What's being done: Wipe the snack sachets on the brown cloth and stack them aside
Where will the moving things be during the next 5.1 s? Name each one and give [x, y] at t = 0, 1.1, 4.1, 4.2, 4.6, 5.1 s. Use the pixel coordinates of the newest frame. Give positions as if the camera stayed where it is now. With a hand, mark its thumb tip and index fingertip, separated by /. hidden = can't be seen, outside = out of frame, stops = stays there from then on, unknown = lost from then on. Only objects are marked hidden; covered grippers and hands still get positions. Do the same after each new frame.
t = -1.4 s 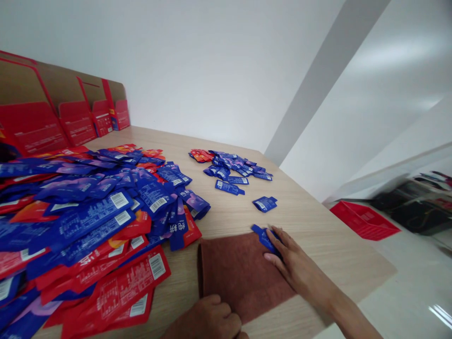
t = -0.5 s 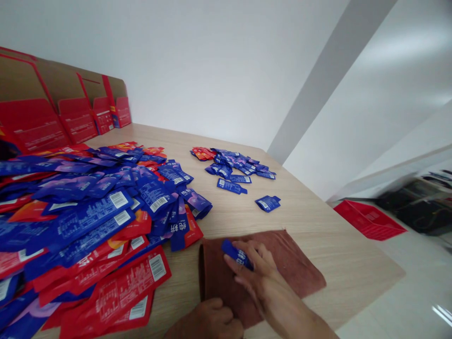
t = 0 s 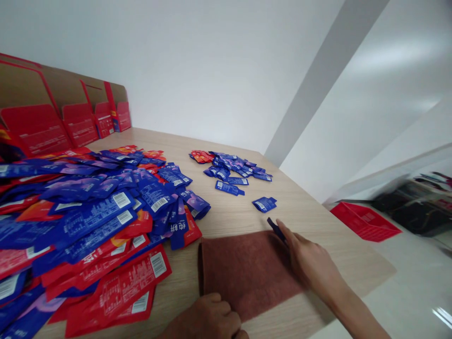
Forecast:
blue snack sachet: [280, 234] [278, 244] [113, 195] stops
blue snack sachet: [264, 203] [264, 203] [249, 206] [250, 207] [241, 273] [253, 243]
right hand: [289, 243]/[274, 222] [279, 250]/[271, 230] [244, 198]/[247, 194] [248, 195]/[251, 192] [238, 244]/[230, 232] [250, 258]/[238, 235]

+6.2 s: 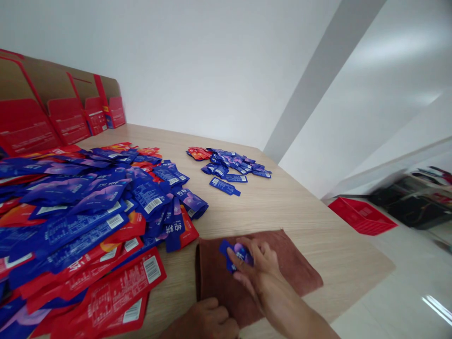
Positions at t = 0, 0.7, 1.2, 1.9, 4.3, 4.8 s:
blue snack sachet: [238, 257] [276, 244] [237, 259] [276, 231] hidden hidden
blue snack sachet: [224, 186] [224, 186] [224, 186] [224, 186] [228, 190] [219, 270]
right hand: [240, 270]/[224, 250] [279, 241]/[267, 224] [237, 274]/[227, 251] [283, 239]/[270, 222] [232, 189]/[230, 185] [216, 287]/[197, 265]

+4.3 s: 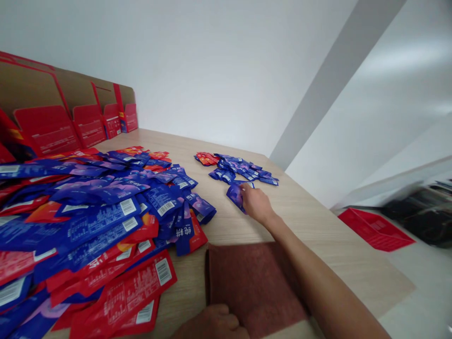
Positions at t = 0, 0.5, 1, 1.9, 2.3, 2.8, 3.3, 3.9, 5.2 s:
blue snack sachet: [237, 196] [229, 277] [277, 241] [241, 273] [287, 253] [236, 295] [252, 281] [259, 248] [119, 193]
right hand: [241, 195]/[238, 191] [225, 294]/[207, 270] [270, 249]/[261, 235] [235, 292]/[219, 269] [283, 252]/[276, 235] [241, 278]/[229, 250] [262, 264]/[251, 248] [264, 259]/[251, 241] [209, 181]/[209, 171]

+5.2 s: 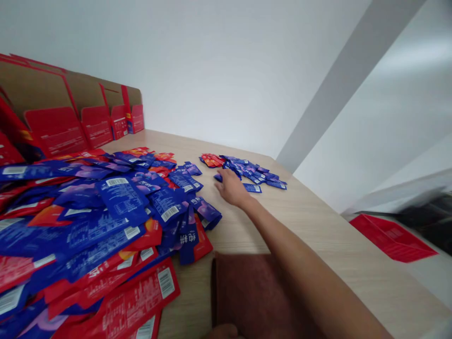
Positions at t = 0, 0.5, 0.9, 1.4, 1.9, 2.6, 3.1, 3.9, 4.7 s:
blue snack sachet: [252, 188] [244, 187] [255, 215] [240, 290] [296, 259] [247, 319] [290, 272] [253, 299] [291, 257]
right hand: [214, 185]/[215, 173] [243, 195]/[246, 189] [256, 217]/[254, 216] [242, 310]/[221, 284] [296, 266]/[285, 252] [246, 310]/[231, 279] [282, 267]/[270, 258] [255, 319]/[239, 290] [303, 264]/[296, 267]

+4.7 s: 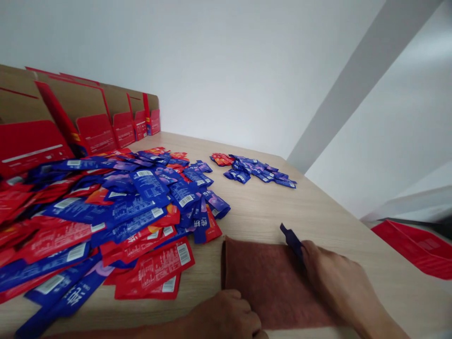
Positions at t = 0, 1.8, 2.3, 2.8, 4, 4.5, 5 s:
blue snack sachet: [295, 246] [131, 172] stops
blue snack sachet: hidden [240, 173] [245, 181] [255, 200] [297, 248] [253, 288] [290, 254]
blue snack sachet: [232, 174] [230, 174] [232, 181] [236, 186] stops
blue snack sachet: [243, 176] [243, 171] [241, 179] [249, 195] [252, 198] stops
right hand: [306, 252]/[299, 255] [224, 173]/[228, 171] [229, 185]/[231, 180] [251, 207]/[251, 198] [294, 265]/[283, 242] [260, 276]/[246, 249] [290, 261]/[275, 245]

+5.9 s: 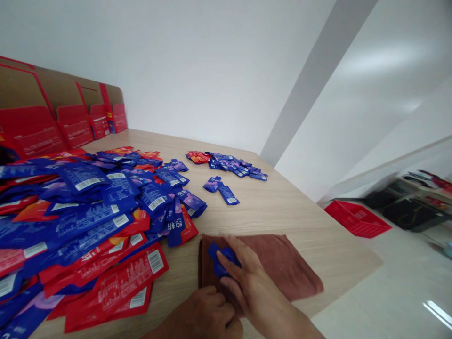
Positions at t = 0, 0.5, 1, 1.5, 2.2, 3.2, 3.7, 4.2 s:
blue snack sachet: [225, 263] [263, 234] [239, 271] [236, 274] [10, 182] hidden hidden hidden
blue snack sachet: [213, 184] [213, 184] [213, 184] [213, 184] [213, 184] [217, 180] [215, 179] [268, 246]
left hand: [238, 315]/[223, 330] [234, 322]/[223, 328] [230, 289]/[225, 243] [218, 281]/[219, 265] [0, 173]/outside [220, 190]/[220, 181] [220, 184]/[215, 176] [271, 277]/[280, 252]
right hand: [227, 275]/[214, 252] [261, 235]/[264, 224] [240, 230]/[242, 234] [242, 233]/[242, 229] [237, 226]/[235, 219] [247, 196]/[244, 201] [248, 195]/[247, 200] [249, 197]/[246, 199]

